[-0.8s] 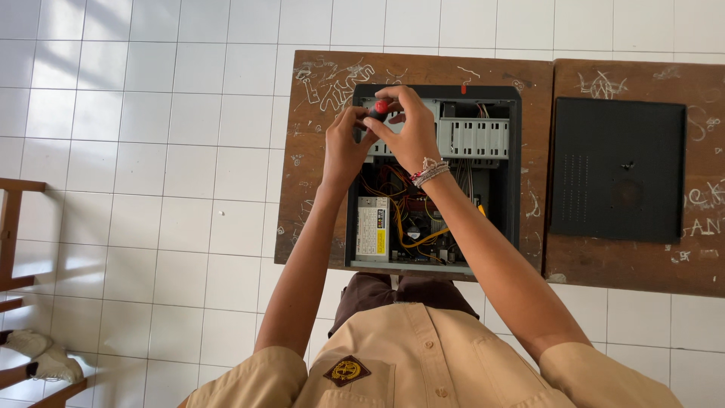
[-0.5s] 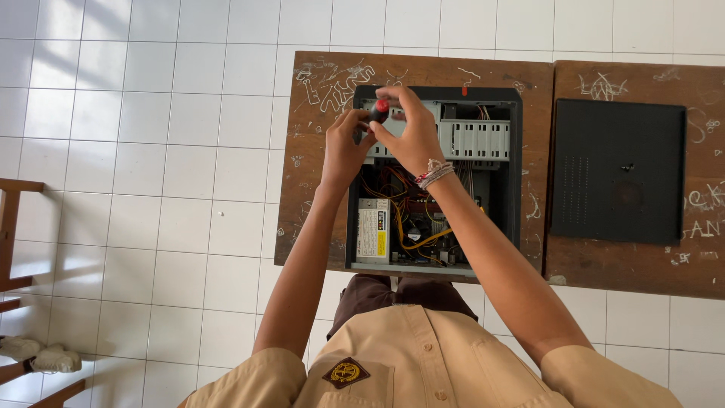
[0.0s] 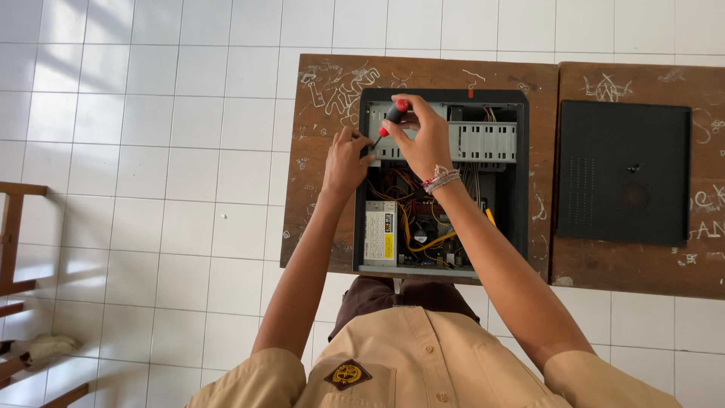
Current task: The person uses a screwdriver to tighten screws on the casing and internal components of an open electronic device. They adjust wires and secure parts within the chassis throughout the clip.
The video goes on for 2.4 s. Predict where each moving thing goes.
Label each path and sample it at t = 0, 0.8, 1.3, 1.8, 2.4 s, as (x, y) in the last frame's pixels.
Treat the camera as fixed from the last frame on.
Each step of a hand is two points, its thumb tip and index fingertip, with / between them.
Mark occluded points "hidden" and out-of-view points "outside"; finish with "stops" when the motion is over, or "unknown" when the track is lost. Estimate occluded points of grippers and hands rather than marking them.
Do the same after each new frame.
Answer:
red and black screwdriver: (390, 122) (398, 130) (399, 131) (419, 127) (595, 152)
left hand: (373, 158)/(370, 146) (374, 157)/(368, 151) (374, 157)/(365, 151) (382, 150)/(375, 150) (493, 155)/(493, 147)
right hand: (386, 120)/(393, 98) (394, 127)/(405, 108) (395, 131)/(404, 112) (421, 122)/(434, 107) (624, 148)/(632, 144)

